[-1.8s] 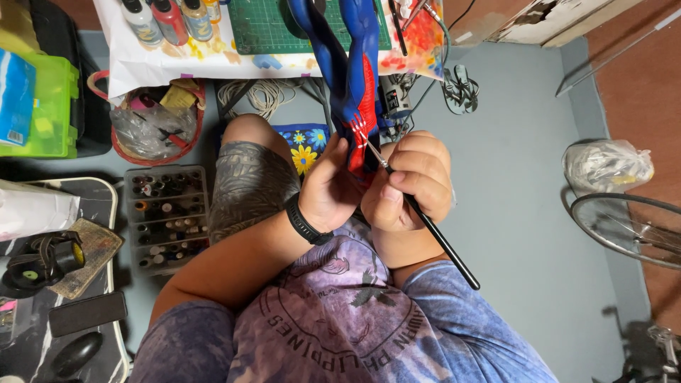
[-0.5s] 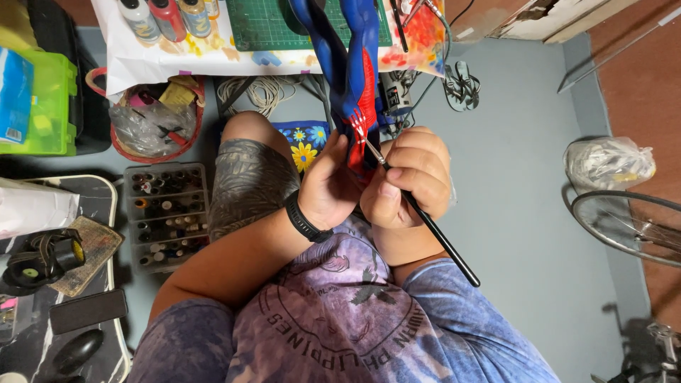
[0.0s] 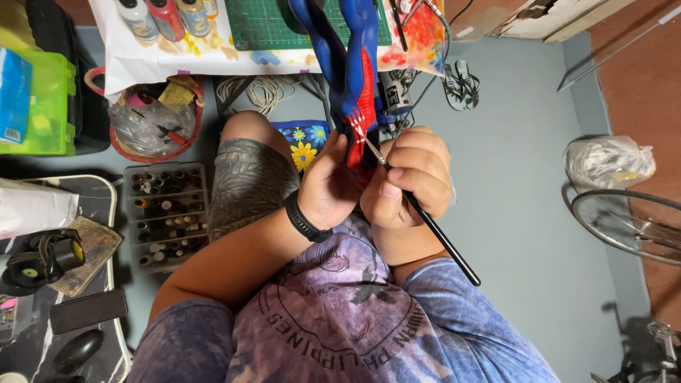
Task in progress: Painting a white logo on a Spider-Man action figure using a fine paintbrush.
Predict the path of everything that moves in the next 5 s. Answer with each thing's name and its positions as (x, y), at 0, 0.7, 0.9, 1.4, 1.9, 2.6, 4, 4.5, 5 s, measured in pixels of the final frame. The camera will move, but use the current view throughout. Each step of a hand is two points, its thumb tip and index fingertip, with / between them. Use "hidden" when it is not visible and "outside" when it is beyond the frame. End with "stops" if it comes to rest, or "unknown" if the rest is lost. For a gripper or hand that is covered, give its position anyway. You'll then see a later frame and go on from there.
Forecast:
fine black-handled paintbrush: (421, 212) (421, 210) (421, 210) (434, 197) stops
right hand: (387, 186)/(392, 178) (386, 185)/(390, 175) (387, 185)/(391, 176) (409, 179)/(412, 172) (402, 167)/(406, 160) (401, 168)/(404, 160) (403, 172)/(405, 166) stops

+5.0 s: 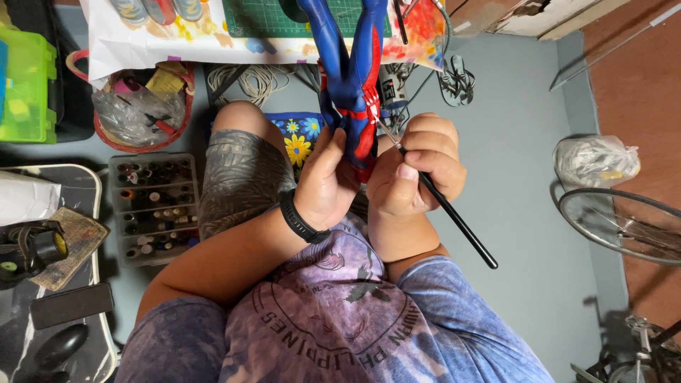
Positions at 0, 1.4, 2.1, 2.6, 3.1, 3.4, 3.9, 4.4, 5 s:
Spider-Man action figure: (349, 81) (260, 65) (280, 52) (337, 23) (343, 35) stops
fine black-handled paintbrush: (436, 193) outside (430, 6) (437, 162) (426, 172) stops
left hand: (340, 130)/(346, 133) (270, 139)/(290, 134) (285, 122)/(304, 117) (346, 93)/(361, 96) (340, 104)/(363, 103) stops
right hand: (405, 170)/(406, 164) outside outside (406, 133)/(406, 123) (397, 137)/(395, 130) (396, 138)/(394, 130) stops

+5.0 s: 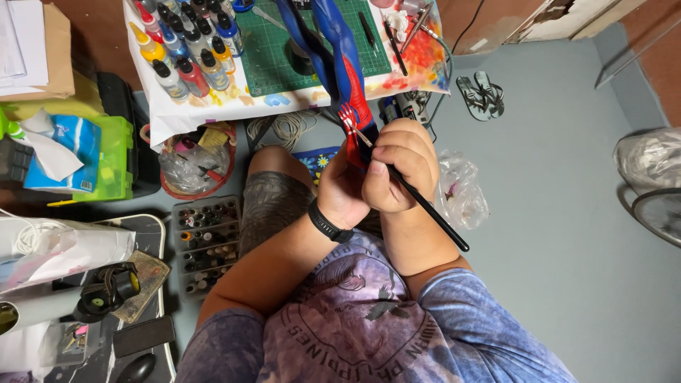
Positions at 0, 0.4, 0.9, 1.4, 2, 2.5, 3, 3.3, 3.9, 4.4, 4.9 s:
Spider-Man action figure: (345, 81) (345, 81) (345, 81) (346, 81) (345, 81) (345, 83) (271, 110) (267, 113) (279, 100) (346, 83) (349, 85)
fine black-handled paintbrush: (411, 188) (412, 188) (412, 188) (414, 186) (419, 190) (417, 190) (384, 38) (352, 26) (396, 40) (412, 195) (400, 196)
left hand: (346, 139)/(367, 135) (346, 139)/(366, 136) (347, 138)/(366, 136) (348, 138)/(367, 136) (349, 138)/(368, 137) (349, 137)/(367, 138) (292, 160)/(313, 146) (283, 163)/(299, 163) (295, 145)/(308, 148) (355, 117)/(379, 118) (358, 119)/(372, 129)
right hand: (375, 160)/(375, 153) (379, 160)/(377, 152) (378, 159)/(378, 152) (380, 157)/(379, 150) (384, 161)/(383, 155) (383, 161)/(382, 156) (359, 40)/(353, 40) (331, 33)/(328, 37) (368, 36)/(364, 33) (374, 173)/(382, 167) (364, 172)/(370, 168)

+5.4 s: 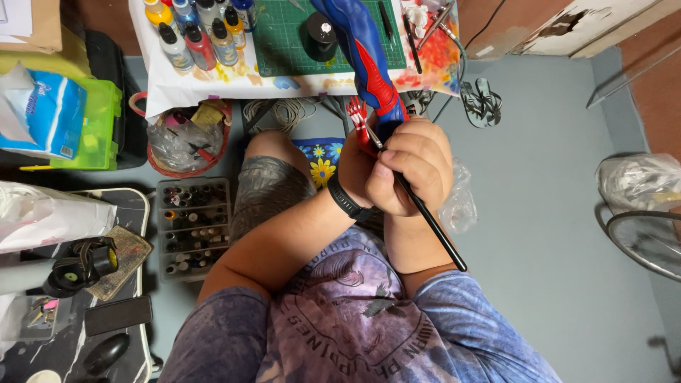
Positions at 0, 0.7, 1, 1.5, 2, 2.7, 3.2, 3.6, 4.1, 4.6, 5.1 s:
Spider-Man action figure: (371, 74) (370, 75) (371, 75) (372, 75) (373, 75) (374, 79) (390, 85) stops
fine black-handled paintbrush: (415, 198) (418, 198) (417, 198) (415, 195) (419, 198) (429, 198) (427, 202) (421, 194) stops
left hand: (374, 110)/(385, 124) (372, 110)/(384, 125) (372, 111)/(385, 126) (371, 112)/(386, 126) (369, 113)/(386, 127) (381, 123)/(384, 139) (395, 132)/(387, 148) (390, 126)/(383, 145) (389, 122)/(382, 141) stops
right hand: (381, 165)/(384, 161) (383, 168)/(384, 163) (383, 166)/(383, 162) (381, 163)/(384, 159) (383, 168)/(385, 161) (398, 179)/(398, 168) (393, 175)/(396, 167) (389, 167)/(392, 158) (385, 160)/(389, 151) stops

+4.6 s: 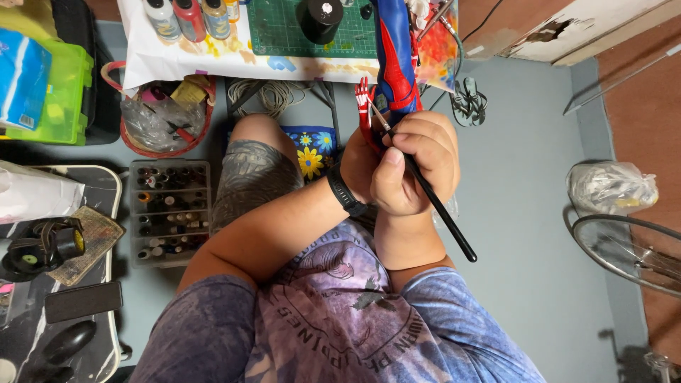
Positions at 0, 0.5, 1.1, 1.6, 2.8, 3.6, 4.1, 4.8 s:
fine black-handled paintbrush: (421, 180) (425, 184) (425, 186) (428, 190) (445, 185) stops
left hand: (391, 113)/(383, 133) (390, 111)/(383, 133) (392, 113)/(385, 134) (391, 114)/(385, 136) (383, 108)/(414, 119) (382, 105)/(419, 115) (383, 107)/(420, 119) (384, 110)/(414, 118)
right hand: (391, 150)/(394, 141) (392, 153)/(395, 145) (393, 154)/(395, 148) (395, 154)/(397, 149) (411, 158)/(414, 150) stops

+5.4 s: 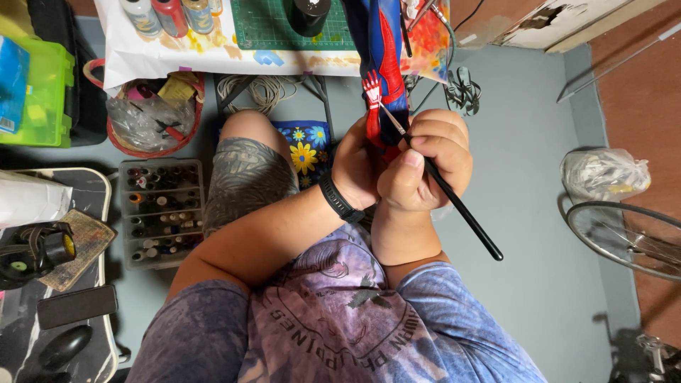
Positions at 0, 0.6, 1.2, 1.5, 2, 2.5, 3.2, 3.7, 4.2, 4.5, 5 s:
left hand: (376, 105)/(413, 115) (375, 107)/(405, 116) (375, 106)/(409, 117) (379, 105)/(408, 117) (382, 107)/(402, 119) (382, 107)/(399, 119) stops

